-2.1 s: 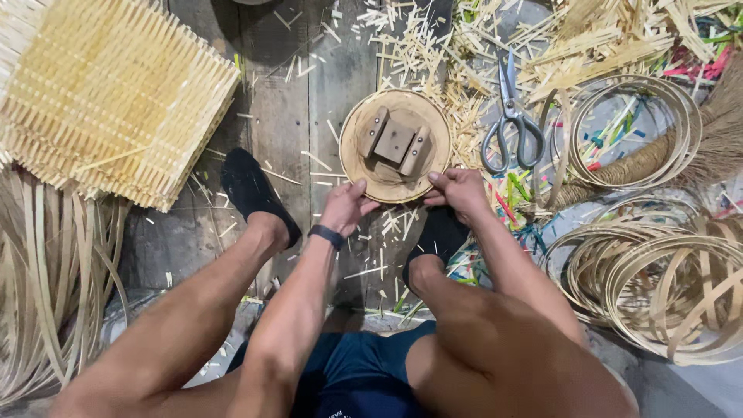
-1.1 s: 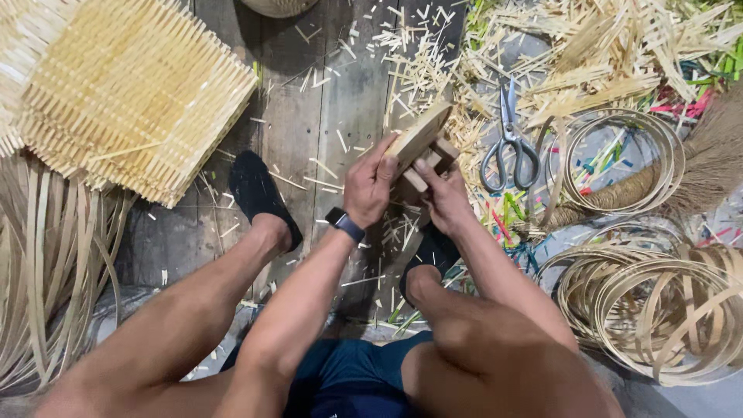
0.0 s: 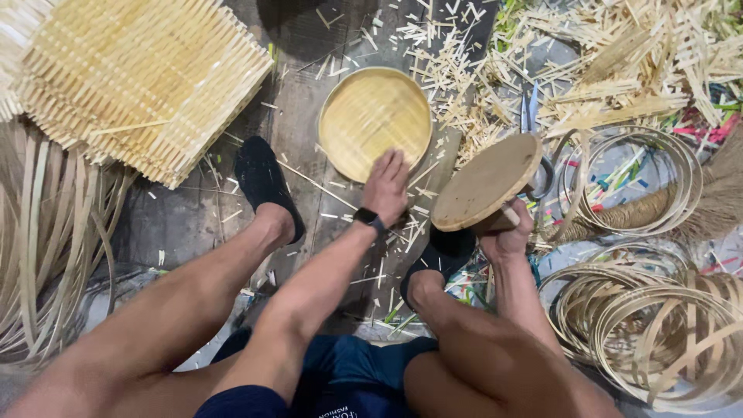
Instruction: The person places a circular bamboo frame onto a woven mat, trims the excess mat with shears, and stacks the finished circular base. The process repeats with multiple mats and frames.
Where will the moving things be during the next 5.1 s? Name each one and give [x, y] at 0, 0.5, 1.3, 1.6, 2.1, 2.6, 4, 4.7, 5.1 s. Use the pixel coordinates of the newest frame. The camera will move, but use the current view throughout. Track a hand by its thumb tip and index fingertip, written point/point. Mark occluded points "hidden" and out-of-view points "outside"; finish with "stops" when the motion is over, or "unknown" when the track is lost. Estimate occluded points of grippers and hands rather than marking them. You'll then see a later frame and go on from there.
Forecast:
round wooden mold with handle: [488, 183] [483, 184] [479, 185] [466, 180] [416, 147] [416, 140] hidden hidden hidden
round woven bamboo tray: [375, 124] [417, 73] outside outside outside outside outside outside hidden
woven bamboo mat: [145, 72] [145, 72] [145, 72] [145, 72] [145, 72] [160, 40] [401, 142] [423, 141] [423, 141]
thin bamboo ring: hidden hidden hidden hidden hidden hidden hidden [590, 190] [521, 157]
left hand: [402, 181]/[405, 161] [370, 137]/[396, 127] outside outside [369, 120]/[366, 113] [240, 96]/[211, 55] [350, 145]/[328, 127] [479, 93]/[509, 105] [415, 65]/[425, 96]
right hand: [517, 197]/[496, 183] [512, 195]/[491, 182] [506, 191]/[494, 186] [496, 187]/[479, 182] [466, 151]/[445, 150] [466, 174]/[442, 181] [574, 194]/[626, 194] outside/[738, 224] [693, 122]/[617, 138]

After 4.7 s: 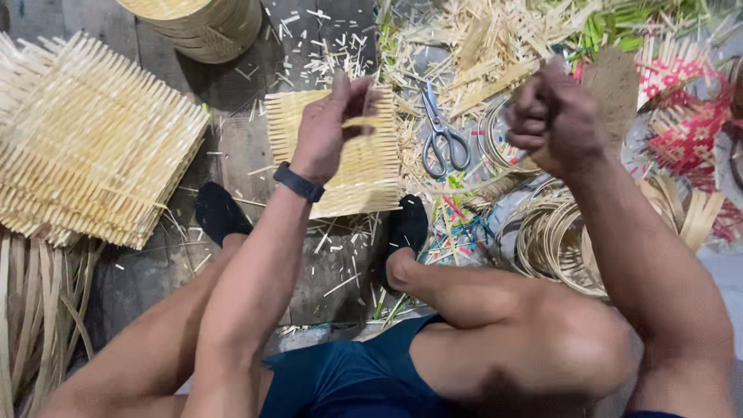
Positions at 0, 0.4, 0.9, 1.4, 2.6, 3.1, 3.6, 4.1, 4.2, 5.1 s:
woven bamboo mat: [337, 153] [337, 153] [337, 153] [337, 153] [337, 153] [331, 130] [332, 135] [335, 140] [328, 146] [331, 163]
thin bamboo ring: [447, 125] [385, 114] [336, 134] [327, 147] [331, 151] [329, 144] [331, 148] [331, 151] [330, 151] [331, 166]
left hand: [339, 78]/[369, 85] [282, 70]/[300, 92] [263, 119]/[266, 121] [274, 152]/[269, 147] [280, 160]/[273, 155] [313, 101]/[306, 89] [317, 99]/[313, 90] [316, 103]/[316, 98] [318, 102]/[317, 102] [317, 98]/[306, 112]
right hand: [566, 56]/[539, 111] [474, 51]/[441, 79] [393, 107]/[392, 96] [376, 137]/[379, 129] [381, 142]/[381, 138] [321, 207]/[311, 148] [323, 189]/[309, 161] [328, 156]/[325, 131] [336, 113]/[335, 93] [358, 108]/[351, 128]

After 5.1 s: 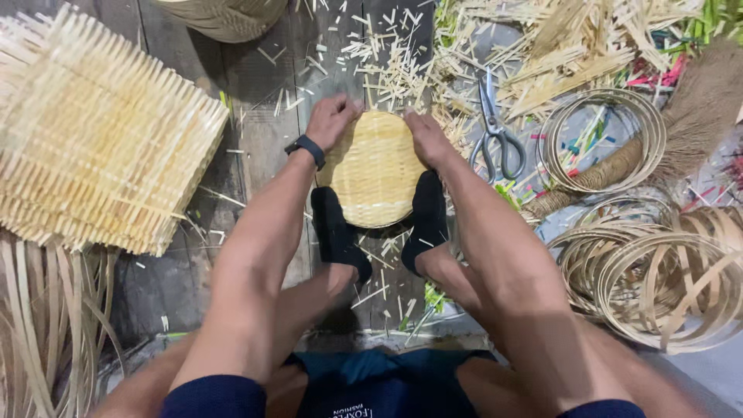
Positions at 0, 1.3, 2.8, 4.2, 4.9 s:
round wooden mold with handle: hidden [368, 150] [388, 170] stops
woven bamboo mat: [374, 168] [365, 154] [383, 169] stops
large metal shears: [492, 128] [482, 145] [444, 146] [440, 148] [430, 137]
left hand: [365, 96]/[351, 110] [382, 182]/[377, 139] [409, 198]/[406, 150] [412, 183]/[389, 131] [400, 194]/[411, 145]
right hand: [410, 107]/[399, 126] [476, 182]/[488, 166] [470, 152]/[477, 140] [465, 156]/[482, 136] [455, 154]/[469, 135]

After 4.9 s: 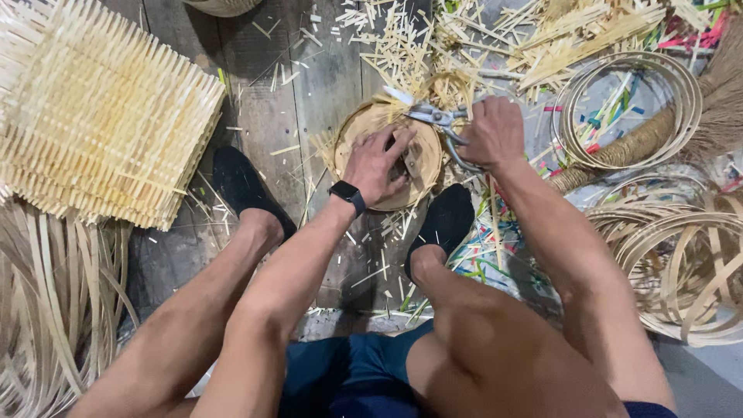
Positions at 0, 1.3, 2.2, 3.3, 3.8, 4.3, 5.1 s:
round wooden mold with handle: [392, 154] [389, 158] [386, 155] [382, 167] [392, 172] [382, 168] [386, 143]
woven bamboo mat: [388, 154] [387, 158] [384, 155] [382, 165] [390, 171] [382, 168] [388, 144]
large metal shears: [439, 118] [437, 121] [442, 119] [504, 102] stops
left hand: [402, 181]/[412, 131] [400, 194]/[396, 120] [396, 196]/[401, 128] [391, 119]/[386, 102] [411, 126]/[406, 115] [343, 125]/[340, 123] [363, 179]/[371, 173]
right hand: [465, 137]/[480, 117] [464, 136]/[479, 117] [466, 136]/[480, 116] [445, 167]/[470, 154] [432, 161]/[436, 161] [428, 174]/[435, 175] [424, 171]/[422, 178]

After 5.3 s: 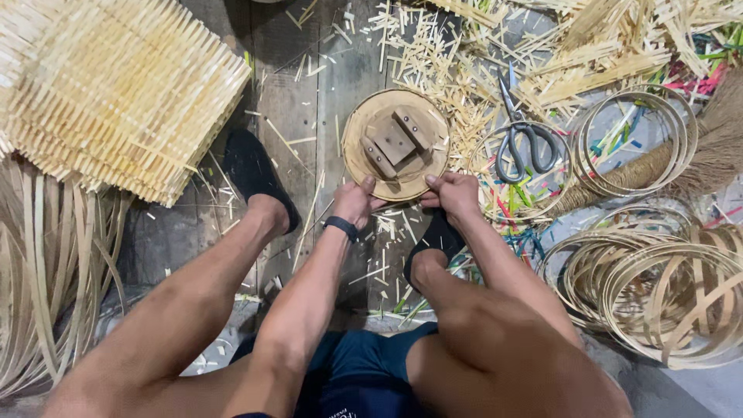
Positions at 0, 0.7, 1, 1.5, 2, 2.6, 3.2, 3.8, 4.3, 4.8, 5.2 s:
round wooden mold with handle: [396, 144] [425, 138] [477, 150] [499, 153] [494, 156] [479, 154] [399, 129] [382, 135] [382, 135] [382, 135] hidden
woven bamboo mat: [396, 145] [417, 131] [382, 142] [375, 124] outside outside outside outside hidden hidden hidden
woven bamboo mat: [134, 95] [134, 95] [134, 95] [134, 95] [134, 95] [134, 95] [134, 95] [131, 77] [115, 55] [77, 58] [366, 147]
woven bamboo mat: hidden hidden hidden hidden hidden hidden hidden hidden [108, 111] [186, 116] [304, 89]
left hand: [371, 179]/[379, 177] [382, 147]/[384, 135] [319, 107]/[336, 122] [406, 178]/[411, 157] outside outside [357, 121]/[358, 115] [219, 115]/[177, 76] [160, 87]/[177, 89] [106, 78]/[113, 64] [378, 224]/[390, 199]
right hand: [429, 178]/[425, 184] [422, 171]/[448, 140] [505, 171]/[490, 142] [529, 175]/[514, 147] [526, 177]/[510, 151] [509, 172]/[496, 154] [452, 128]/[426, 117] [456, 156]/[437, 169] [461, 156]/[444, 162] [469, 159]/[452, 164] [465, 153]/[441, 154]

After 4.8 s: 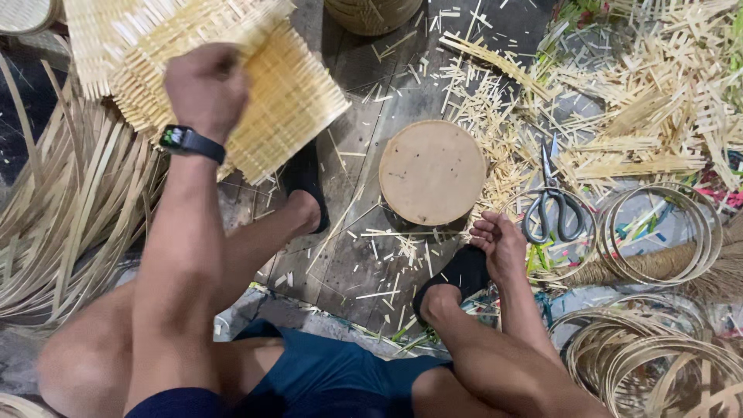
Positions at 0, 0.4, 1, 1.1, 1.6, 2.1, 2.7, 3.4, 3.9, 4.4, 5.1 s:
woven bamboo mat: [209, 41] [419, 178] [425, 198] [420, 208] [455, 177] [436, 182] [423, 177] [433, 177] stops
woven bamboo mat: [273, 110] [385, 115] [404, 111] [394, 106] [211, 115] [211, 133] stops
thin bamboo ring: [550, 233] [550, 233] [550, 233] [550, 233] [550, 233] [550, 233] [562, 245] [530, 201] [459, 203] [427, 180] [431, 181]
left hand: [228, 62]/[239, 53] [415, 249]/[433, 228] [351, 149]/[348, 143] [341, 154]/[337, 146] [227, 169]/[238, 168] [384, 177]/[380, 169] [369, 170]/[347, 149] [419, 136]/[442, 159] [376, 132]/[387, 168] [378, 157]/[378, 149] [380, 165]/[372, 156]
right hand: [502, 215]/[484, 215] [507, 206]/[483, 202] [481, 218]/[484, 208] [486, 221]/[479, 209] [497, 210]/[498, 200] [479, 207]/[481, 204] [529, 295]/[535, 285] [624, 254]/[607, 241] [570, 176]/[532, 186] [482, 189]/[488, 187] [485, 186]/[490, 181]

